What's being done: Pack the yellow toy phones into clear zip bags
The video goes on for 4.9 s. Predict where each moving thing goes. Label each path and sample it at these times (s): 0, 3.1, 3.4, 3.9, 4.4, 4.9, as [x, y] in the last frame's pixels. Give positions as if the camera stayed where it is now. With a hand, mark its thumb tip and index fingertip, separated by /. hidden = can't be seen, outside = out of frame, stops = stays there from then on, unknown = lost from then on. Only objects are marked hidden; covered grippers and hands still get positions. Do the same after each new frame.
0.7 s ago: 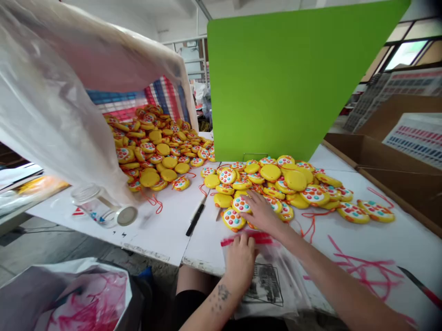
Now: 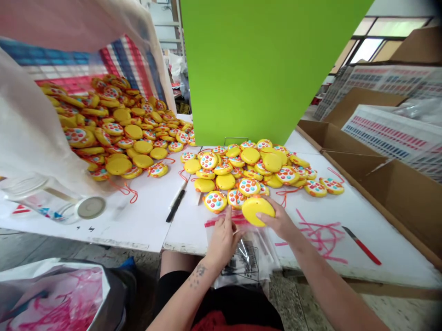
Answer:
yellow toy phone: [258, 211] [249, 247] [247, 247] [252, 246] [247, 246] [248, 242]
clear zip bag: [238, 248] [247, 246] [246, 246] [252, 242] [246, 245] [246, 243]
pink seal liner strip: [227, 222] hidden hidden hidden [266, 212] hidden
left hand: [240, 230]/[234, 208] [237, 226]/[244, 222] [237, 229]/[243, 228] [230, 227]/[237, 219] [236, 227]/[234, 231] [233, 222]/[236, 217]
right hand: [256, 214]/[254, 199] [247, 224]/[239, 214] [242, 226]/[231, 218] unknown

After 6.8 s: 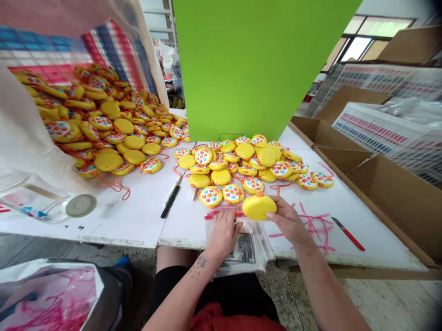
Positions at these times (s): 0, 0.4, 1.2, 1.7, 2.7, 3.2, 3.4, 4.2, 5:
yellow toy phone: [259, 207] [242, 211] [241, 224] [242, 239] [244, 241] [244, 240] [244, 240] [244, 239] [247, 238]
pink seal liner strip: [228, 213] hidden hidden [241, 210] [271, 202] hidden hidden hidden hidden
left hand: [240, 223]/[239, 213] [240, 225]/[239, 226] [239, 220]/[239, 221] [232, 214]/[232, 215] [230, 217]/[233, 212] [233, 220]/[232, 218] [234, 220]/[233, 218] [233, 220]/[233, 219] [224, 221]/[227, 226]
right hand: [266, 212]/[263, 199] [247, 207]/[246, 198] [252, 212]/[245, 201] [256, 205]/[252, 193] [282, 199]/[279, 197] [291, 208]/[284, 190] [286, 210]/[277, 191] [264, 209]/[261, 205] [267, 218]/[264, 220]

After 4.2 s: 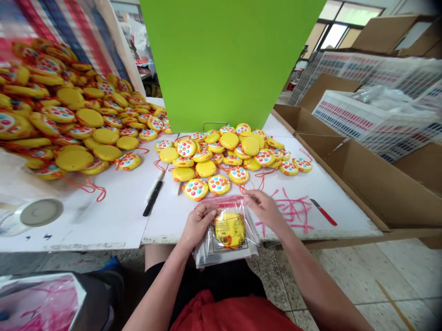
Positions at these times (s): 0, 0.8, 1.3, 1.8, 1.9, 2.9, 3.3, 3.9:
yellow toy phone: [229, 229] [232, 227] [295, 166] hidden hidden hidden hidden hidden
yellow toy phone: [219, 185] [219, 185] [219, 185] [217, 186] [217, 186] [232, 202] [229, 217] [224, 231]
clear zip bag: [229, 228] [230, 228] [300, 168] hidden hidden hidden hidden hidden
pink seal liner strip: hidden hidden [217, 207] [217, 207] [217, 206] [219, 202] [220, 201] [225, 200]
left hand: [218, 212]/[218, 210] [210, 214]/[212, 218] [222, 214]/[220, 218] [226, 215]/[225, 214] [226, 214]/[226, 213] [231, 216]/[231, 214] [228, 212]/[227, 212] [220, 204]/[218, 200]
right hand: [248, 198]/[246, 194] [251, 206]/[248, 208] [316, 182]/[329, 172] [212, 194]/[212, 175] [213, 195]/[211, 177] [235, 200]/[235, 188] [243, 193]/[238, 192] [237, 198]/[234, 185]

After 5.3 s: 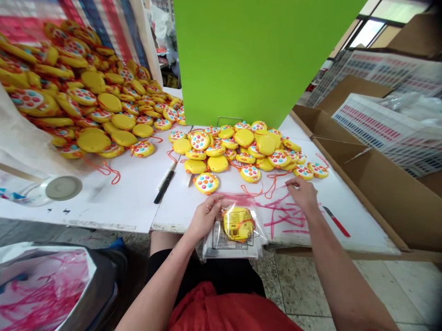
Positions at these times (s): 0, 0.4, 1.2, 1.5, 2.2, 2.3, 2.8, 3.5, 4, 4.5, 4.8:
yellow toy phone: [238, 223] [239, 222] [238, 220] [239, 220] [392, 181] [392, 181] hidden hidden hidden hidden hidden
yellow toy phone: [207, 183] [207, 183] [207, 183] [207, 183] [207, 183] [207, 183] [205, 184] [264, 206] [239, 213] [239, 214] [235, 225]
clear zip bag: [237, 224] [239, 222] [238, 222] [237, 222] [393, 182] [393, 182] hidden hidden hidden hidden hidden
pink seal liner strip: hidden hidden hidden hidden hidden hidden hidden [229, 202] [231, 200] [234, 198] [236, 197]
left hand: [224, 203]/[226, 199] [227, 204]/[225, 206] [223, 204]/[227, 202] [218, 204]/[218, 212] [234, 214]/[235, 211] [235, 212]/[235, 210] [234, 212]/[239, 206] [240, 212]/[241, 204] [238, 210]/[237, 210] [238, 207]/[237, 208] [234, 200]/[232, 194]
right hand: [290, 185]/[286, 184] [311, 191]/[310, 175] [258, 202]/[255, 198] [258, 197]/[256, 199] [288, 182]/[286, 172] [252, 186]/[244, 178] [206, 196]/[198, 176] [265, 213]/[263, 194] [241, 199]/[234, 200] [252, 205]/[247, 193] [251, 194]/[252, 179]

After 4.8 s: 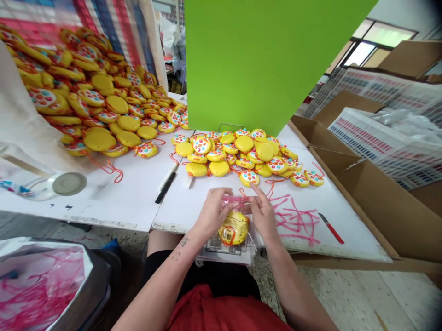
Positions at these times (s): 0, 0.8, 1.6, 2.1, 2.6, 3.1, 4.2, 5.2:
yellow toy phone: [233, 227] [235, 228] [238, 224] [239, 222] [237, 225] [237, 219] [381, 199] hidden
clear zip bag: [232, 226] [233, 226] [239, 225] [238, 224] [236, 227] [236, 225] [383, 200] hidden
clear zip bag: hidden hidden hidden hidden hidden hidden [229, 237] [229, 217]
stack of clear zip bags: [226, 242] [226, 242] [226, 242] [226, 242] [226, 242] [226, 242] [231, 239] [230, 224]
pink seal liner strip: [235, 200] [225, 195] [273, 201] hidden hidden hidden hidden hidden
left hand: [233, 203]/[232, 197] [227, 202]/[233, 206] [232, 206]/[228, 201] [229, 207]/[225, 203] [230, 206]/[226, 210] [221, 206]/[225, 206] [219, 280]/[243, 234] [223, 237]/[229, 220]
right hand: [250, 197]/[251, 183] [229, 195]/[222, 180] [286, 195]/[282, 193] [309, 202]/[302, 191] [250, 204]/[248, 206] [257, 205]/[255, 205] [267, 211]/[259, 206] [245, 217]/[239, 204]

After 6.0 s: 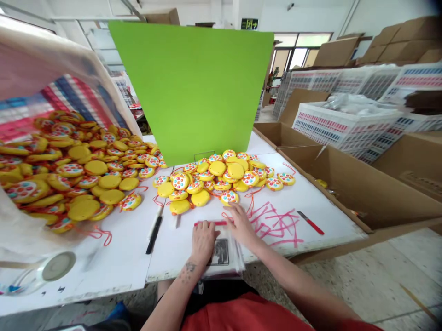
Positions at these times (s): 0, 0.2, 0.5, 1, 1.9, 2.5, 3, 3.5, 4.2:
yellow toy phone: [229, 198] [229, 198] [225, 201] [225, 210] [216, 231] [216, 247] [217, 244] [224, 246] [221, 240]
left hand: [215, 232]/[213, 229] [217, 232]/[217, 234] [216, 232]/[218, 234] [216, 230]/[213, 217] [216, 229]/[215, 230] [214, 224]/[213, 225] [209, 224]/[210, 225] [217, 226]/[222, 229] [211, 225]/[212, 225]
right hand: [229, 219]/[222, 208] [222, 206]/[226, 192] [228, 212]/[220, 195] [229, 213]/[229, 201] [223, 213]/[221, 214] [224, 215]/[218, 207] [218, 215]/[211, 207] [215, 218]/[204, 208] [289, 202]/[286, 192]

